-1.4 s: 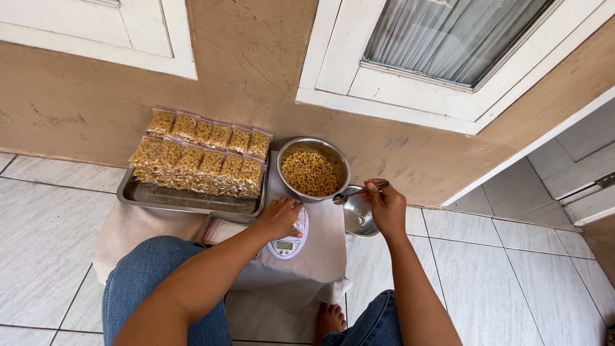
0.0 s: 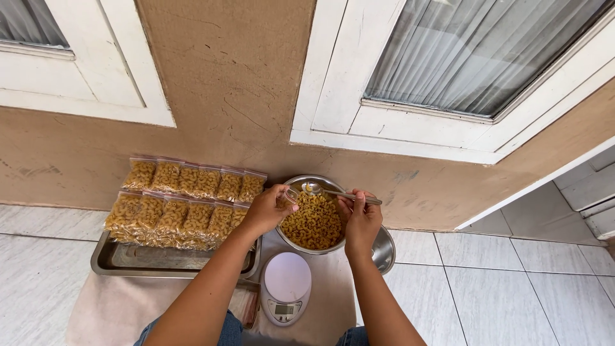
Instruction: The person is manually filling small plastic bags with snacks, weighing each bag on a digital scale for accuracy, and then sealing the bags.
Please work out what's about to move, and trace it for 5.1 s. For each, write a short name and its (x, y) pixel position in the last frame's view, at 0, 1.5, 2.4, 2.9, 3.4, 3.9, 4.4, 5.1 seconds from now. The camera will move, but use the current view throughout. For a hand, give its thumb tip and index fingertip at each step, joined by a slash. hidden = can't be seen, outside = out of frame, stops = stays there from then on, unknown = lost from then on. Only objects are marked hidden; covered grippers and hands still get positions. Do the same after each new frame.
metal spoon: (339, 194) outside outside (382, 327) (335, 236) (349, 190) stops
small clear zip bag of snacks: (287, 200) (299, 268) (291, 270) (297, 265) (293, 215) (292, 195) (310, 190) (304, 192)
left hand: (296, 208)/(287, 190) (303, 273)/(307, 251) (277, 254)/(274, 234) (299, 276)/(297, 255) (301, 211)/(300, 210) (283, 177)/(295, 174) (312, 200)/(309, 177) (305, 191)/(303, 179)
right hand: (364, 194)/(354, 192) (418, 227)/(408, 227) (421, 226)/(410, 225) (387, 213)/(378, 214) (325, 209)/(329, 210) (320, 197)/(329, 188) (304, 204)/(306, 206) (305, 203)/(304, 202)

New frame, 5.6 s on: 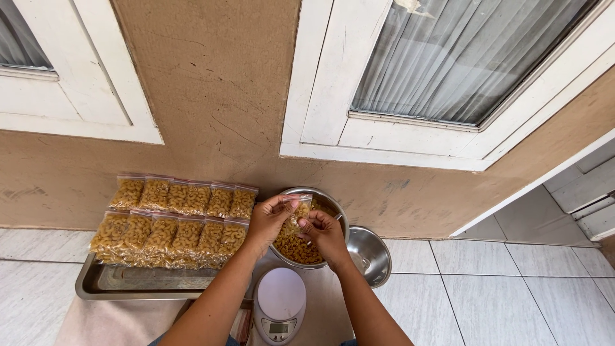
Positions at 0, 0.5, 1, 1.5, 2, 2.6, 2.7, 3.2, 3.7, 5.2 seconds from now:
small clear zip bag of snacks: (299, 211) (301, 221) (301, 228) stops
left hand: (297, 204)/(296, 199) (303, 212)/(302, 208) (306, 216)/(304, 211) (308, 214)/(307, 211) (308, 215)/(307, 212) (302, 213)/(307, 213) (301, 213)/(306, 214) (296, 210)/(305, 213) (302, 211)/(308, 211) (305, 231)/(301, 224)
right hand: (301, 218)/(300, 219) (307, 216)/(307, 213) (306, 218)/(308, 213) (310, 214)/(309, 212) (310, 213)/(310, 212) (312, 215)/(310, 213) (312, 214)/(311, 213) (317, 212)/(311, 210) (322, 210)/(317, 209) (302, 235)/(305, 229)

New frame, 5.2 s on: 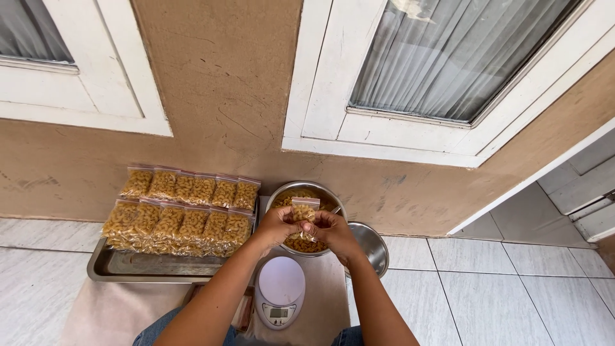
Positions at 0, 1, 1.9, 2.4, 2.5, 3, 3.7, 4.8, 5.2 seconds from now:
small clear zip bag of snacks: (305, 215) (267, 241) (166, 177) (182, 178) (183, 179) (183, 182) hidden (187, 184) (187, 184)
small clear zip bag: hidden hidden hidden hidden hidden (216, 301) (221, 306) (304, 198) (292, 201)
left hand: (305, 223)/(301, 216) (264, 233)/(264, 237) (181, 180)/(175, 163) (198, 187)/(187, 175) (199, 190)/(191, 177) (201, 188)/(193, 171) (226, 191)/(224, 176) (294, 200)/(283, 189) (301, 200)/(288, 193)
right hand: (302, 225)/(305, 220) (273, 234)/(271, 230) (281, 223)/(278, 219) (276, 227)/(271, 225) (276, 226)/(272, 225) (250, 309)/(235, 304) (250, 314)/(245, 313) (322, 203)/(326, 197) (291, 211)/(294, 208)

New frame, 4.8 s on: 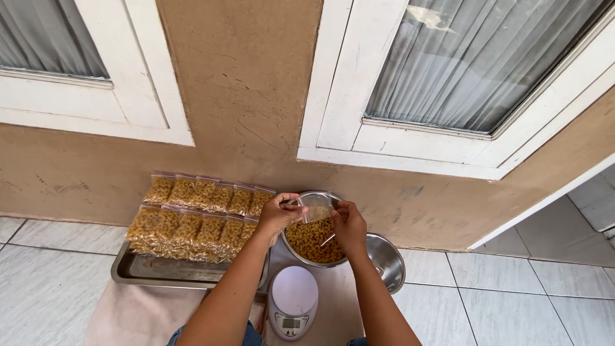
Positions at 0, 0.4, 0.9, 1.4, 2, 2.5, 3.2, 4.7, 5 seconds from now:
metal spoon: (331, 238) (331, 238) (331, 238) (331, 238) (331, 238) (330, 225) (331, 225) (353, 212) (356, 207)
small clear zip bag: (316, 207) (304, 209) (312, 211) (313, 214) (313, 212) (309, 207) (304, 206) (313, 221) (312, 221)
left hand: (306, 208)/(296, 197) (313, 208)/(301, 201) (313, 221)/(312, 206) (313, 220)/(318, 208) (317, 221)/(318, 202) (317, 211)/(313, 196) (311, 211)/(305, 194) (317, 230)/(316, 209) (318, 230)/(315, 209)
right hand: (334, 212)/(338, 207) (303, 219)/(306, 216) (325, 215)/(322, 211) (322, 219)/(321, 215) (335, 208)/(335, 209) (333, 219)/(333, 223) (337, 220)/(335, 222) (378, 205)/(370, 207) (380, 202)/(371, 203)

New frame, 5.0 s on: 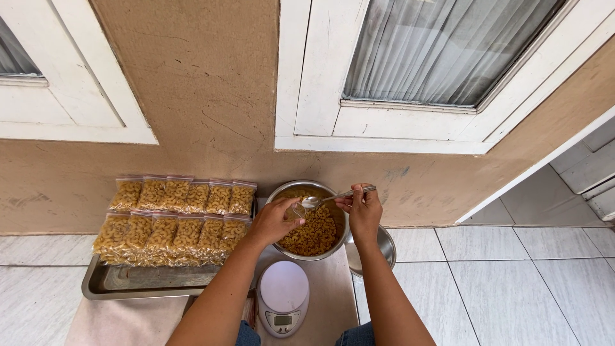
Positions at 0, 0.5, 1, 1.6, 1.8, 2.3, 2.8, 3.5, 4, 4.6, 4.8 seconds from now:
metal spoon: (337, 196) (317, 214) (310, 215) (335, 201) (333, 201) (331, 201) (329, 199) (315, 218) (311, 217) (332, 199) (332, 199)
small clear zip bag: (294, 212) (283, 198) (277, 192) (289, 210) (291, 215) (289, 214) (290, 212) (282, 199) (278, 195) (287, 210) (289, 214)
left hand: (301, 222)/(296, 200) (292, 203)/(284, 186) (287, 199)/(277, 180) (298, 220)/(292, 199) (301, 224)/(296, 201) (300, 223)/(292, 202) (299, 222)/(293, 200) (290, 203)/(282, 187) (288, 201)/(278, 182) (294, 219)/(291, 196) (297, 221)/(292, 199)
right hand: (363, 187)/(354, 188) (323, 206)/(317, 210) (333, 204)/(326, 207) (363, 193)/(355, 194) (358, 194)/(349, 195) (356, 193)/(347, 195) (353, 189)/(346, 193) (317, 211)/(315, 213) (333, 204)/(326, 208) (358, 191)/(350, 193) (357, 191)/(349, 193)

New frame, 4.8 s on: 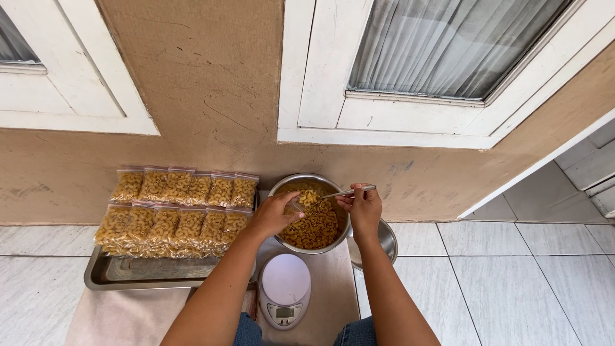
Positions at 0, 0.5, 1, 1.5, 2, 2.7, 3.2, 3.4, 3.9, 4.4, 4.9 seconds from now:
metal spoon: (337, 194) (338, 193) (340, 197) (319, 211) (321, 205) (341, 192) (341, 192) (342, 191) (319, 213) (317, 211) (336, 199)
small clear zip bag: (293, 208) (293, 206) (286, 195) (276, 184) (277, 185) (295, 204) (295, 203) (295, 203) (286, 193) (278, 186) (282, 190)
left hand: (301, 215)/(296, 193) (301, 215)/(297, 192) (296, 198)/(290, 182) (287, 187)/(278, 169) (288, 187)/(277, 168) (303, 213)/(299, 190) (304, 215)/(299, 192) (304, 214)/(299, 192) (289, 186)/(284, 173) (285, 184)/(275, 168) (293, 193)/(283, 175)
right hand: (362, 186)/(353, 188) (364, 186)/(355, 187) (356, 187)/(350, 191) (326, 205)/(321, 208) (343, 195)/(335, 198) (366, 185)/(358, 186) (367, 185)/(358, 185) (366, 183)/(357, 184) (327, 203)/(321, 207) (333, 202)/(326, 204) (361, 191)/(353, 191)

